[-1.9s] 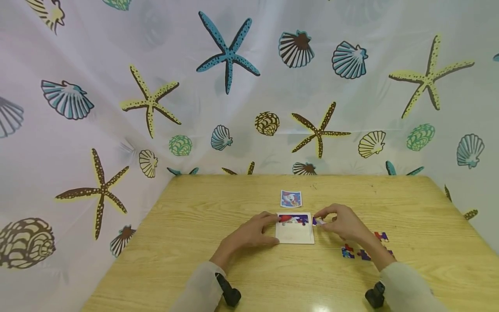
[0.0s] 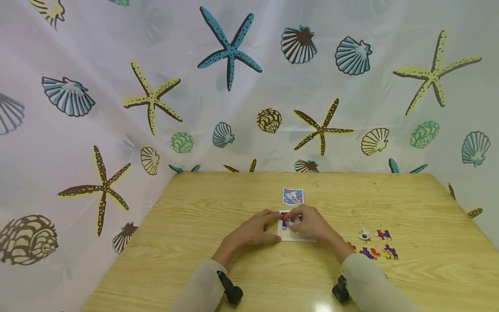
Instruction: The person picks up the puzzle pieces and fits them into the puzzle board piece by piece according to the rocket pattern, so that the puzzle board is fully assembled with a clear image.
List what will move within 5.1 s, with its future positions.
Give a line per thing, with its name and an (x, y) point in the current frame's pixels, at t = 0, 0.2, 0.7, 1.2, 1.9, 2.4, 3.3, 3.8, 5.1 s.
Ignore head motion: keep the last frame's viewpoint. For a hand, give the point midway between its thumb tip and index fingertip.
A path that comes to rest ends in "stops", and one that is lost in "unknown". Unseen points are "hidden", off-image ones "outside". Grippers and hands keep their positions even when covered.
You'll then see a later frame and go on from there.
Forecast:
right hand: (271, 217) (270, 218) (270, 218) (271, 218) (271, 218) (272, 217) (289, 211) (306, 207) (334, 212)

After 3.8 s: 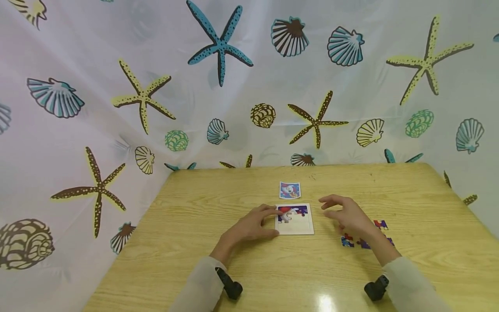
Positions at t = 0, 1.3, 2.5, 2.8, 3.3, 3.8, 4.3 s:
white puzzle piece with dark spot: (361, 226) (361, 226) (362, 227) (362, 227) (359, 225) (348, 217) (333, 215)
right hand: (302, 201) (330, 205) (335, 219) (335, 219) (333, 217) (323, 210) (311, 208)

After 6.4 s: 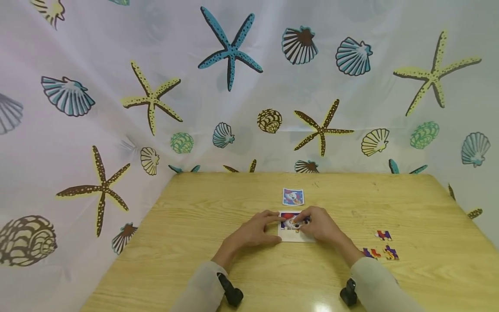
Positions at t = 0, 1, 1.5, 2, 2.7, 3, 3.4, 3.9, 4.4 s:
right hand: (280, 219) (280, 219) (279, 219) (287, 214) (298, 212) (303, 211) (311, 211) (324, 211) (336, 211)

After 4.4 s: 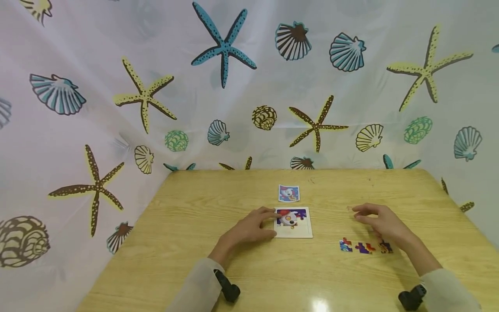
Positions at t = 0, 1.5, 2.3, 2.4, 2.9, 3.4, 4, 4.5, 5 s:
red and purple puzzle piece: hidden (377, 230) (376, 231) (376, 230) (369, 225) (346, 214) (323, 212) (313, 214) (308, 216)
right hand: (331, 207) (352, 225) (350, 224) (349, 224) (342, 218) (323, 209) (304, 207) (294, 208) (290, 210)

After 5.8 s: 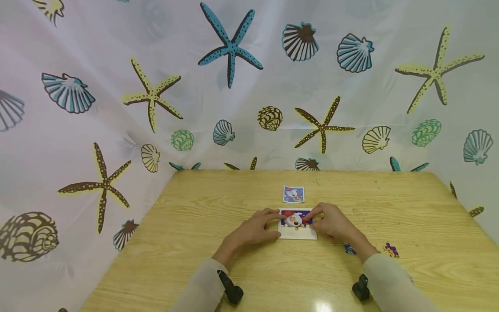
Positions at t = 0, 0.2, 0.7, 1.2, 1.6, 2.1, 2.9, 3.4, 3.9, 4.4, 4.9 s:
right hand: (289, 217) (288, 217) (289, 217) (290, 216) (293, 215) (298, 212) (313, 221) (322, 232) (325, 238) (327, 238) (322, 233)

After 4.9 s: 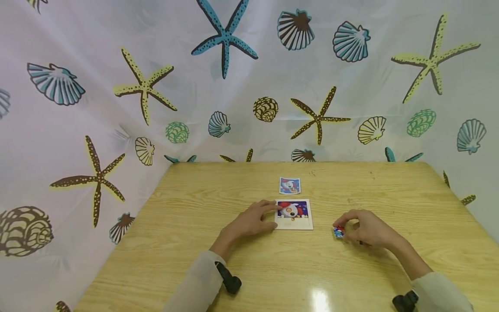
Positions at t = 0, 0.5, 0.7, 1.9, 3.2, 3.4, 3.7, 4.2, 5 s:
blue puzzle piece with red tab: (338, 231) (333, 224) (329, 223) (296, 220) (282, 222) stops
right hand: (317, 224) (311, 217) (308, 217) (279, 214) (267, 216) stops

